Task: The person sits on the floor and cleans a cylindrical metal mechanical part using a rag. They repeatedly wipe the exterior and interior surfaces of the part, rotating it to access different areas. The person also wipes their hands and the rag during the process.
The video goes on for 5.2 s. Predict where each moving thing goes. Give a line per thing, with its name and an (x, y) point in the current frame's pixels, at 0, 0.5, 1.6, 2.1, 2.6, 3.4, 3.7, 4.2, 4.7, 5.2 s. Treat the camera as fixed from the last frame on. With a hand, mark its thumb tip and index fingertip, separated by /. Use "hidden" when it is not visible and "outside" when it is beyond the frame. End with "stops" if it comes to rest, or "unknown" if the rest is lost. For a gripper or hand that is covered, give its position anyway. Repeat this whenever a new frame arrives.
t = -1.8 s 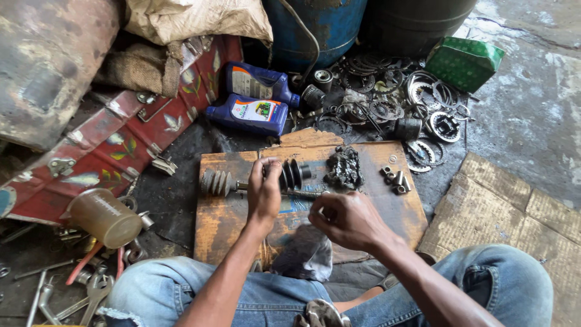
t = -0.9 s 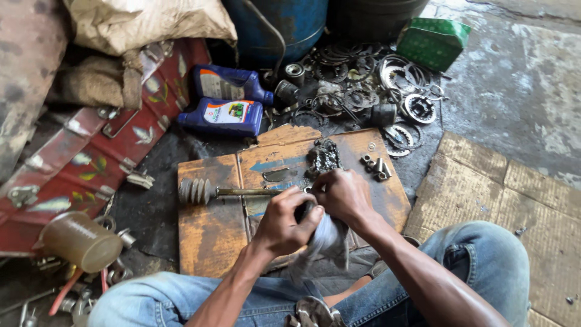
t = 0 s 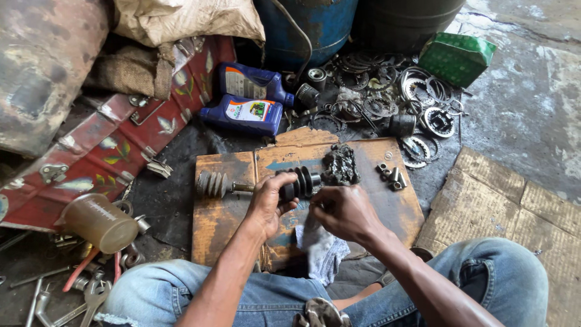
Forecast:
black ribbed cylindrical axle boot: (298, 183) (304, 198) (297, 179) (299, 197) (303, 199) (297, 198) (302, 213) (343, 240) (291, 183) (294, 189)
greasy light blue-grey rag: (321, 247) (327, 240) (336, 242) (330, 239) (342, 236) (323, 209) (328, 217) (369, 256) (339, 219) (318, 213)
left hand: (292, 173)/(291, 177) (311, 185)/(304, 190) (289, 170)/(292, 173) (321, 196)/(306, 195) (304, 181)/(306, 191) (299, 175)/(306, 194) (312, 192)/(313, 207) (336, 230)/(348, 231) (281, 183)/(304, 170) (295, 175)/(303, 179)
right hand: (319, 207)/(313, 204) (323, 187)/(323, 189) (331, 215)/(322, 213) (325, 189)/(324, 187) (346, 170)/(345, 169) (321, 197)/(317, 189) (321, 193)/(319, 188) (322, 196)/(319, 193) (333, 190)/(333, 188) (318, 185)/(316, 182)

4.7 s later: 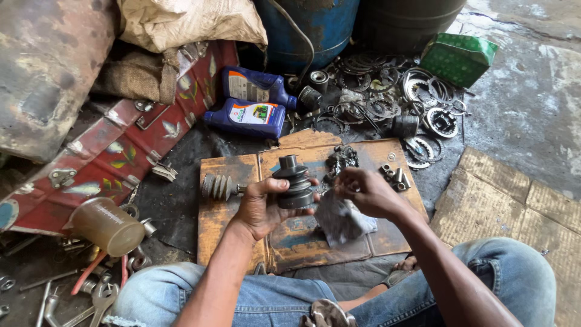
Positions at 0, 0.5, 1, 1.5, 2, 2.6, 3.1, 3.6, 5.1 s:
black ribbed cylindrical axle boot: (293, 184) (296, 190) (300, 192) (295, 186) (289, 192) (296, 193) (297, 195) (301, 202) (296, 191)
greasy light blue-grey rag: (341, 219) (320, 213) (318, 217) (318, 215) (317, 205) (321, 210) (316, 214) (321, 215) (321, 208)
left hand: (283, 184)/(305, 171) (297, 176)/(305, 180) (296, 175)/(306, 181) (315, 184)/(300, 182) (306, 182)/(292, 191) (302, 181)/(297, 183) (289, 177)/(301, 178) (290, 185)/(312, 185) (289, 178)/(300, 166)
right hand: (335, 191)/(335, 188) (320, 186)/(318, 182) (318, 190)/(316, 185) (316, 202)/(314, 194) (313, 209)/(309, 205) (326, 185)/(324, 186) (320, 192)/(318, 189) (324, 186)/(321, 183) (330, 183)/(329, 180)

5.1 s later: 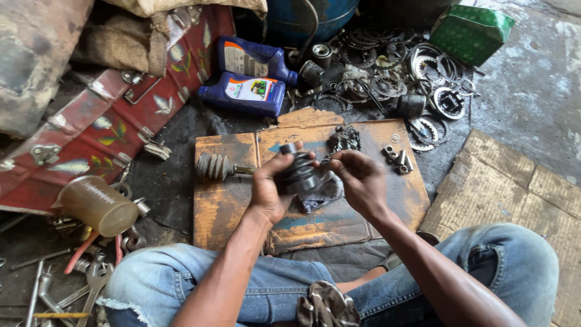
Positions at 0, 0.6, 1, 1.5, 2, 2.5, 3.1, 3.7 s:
black ribbed cylindrical axle boot: (298, 172) (303, 180) (296, 171) (311, 172) (303, 178) (302, 174) (300, 181) (301, 182)
greasy light blue-grey rag: (322, 190) (315, 201) (315, 199) (319, 195) (321, 174) (327, 178) (318, 174) (321, 205)
left hand: (291, 158)/(302, 146) (305, 161)/(306, 156) (313, 164)/(286, 153) (305, 165)/(307, 160) (311, 166)/(310, 173) (314, 161)/(294, 166) (315, 163)/(296, 167) (300, 155)/(299, 162)
right hand: (333, 164)/(332, 161) (318, 176)/(317, 175) (317, 187)/(312, 186) (331, 164)/(327, 163) (320, 181)/(318, 180) (323, 180)/(318, 183) (319, 181)/(319, 181) (318, 174)/(318, 173)

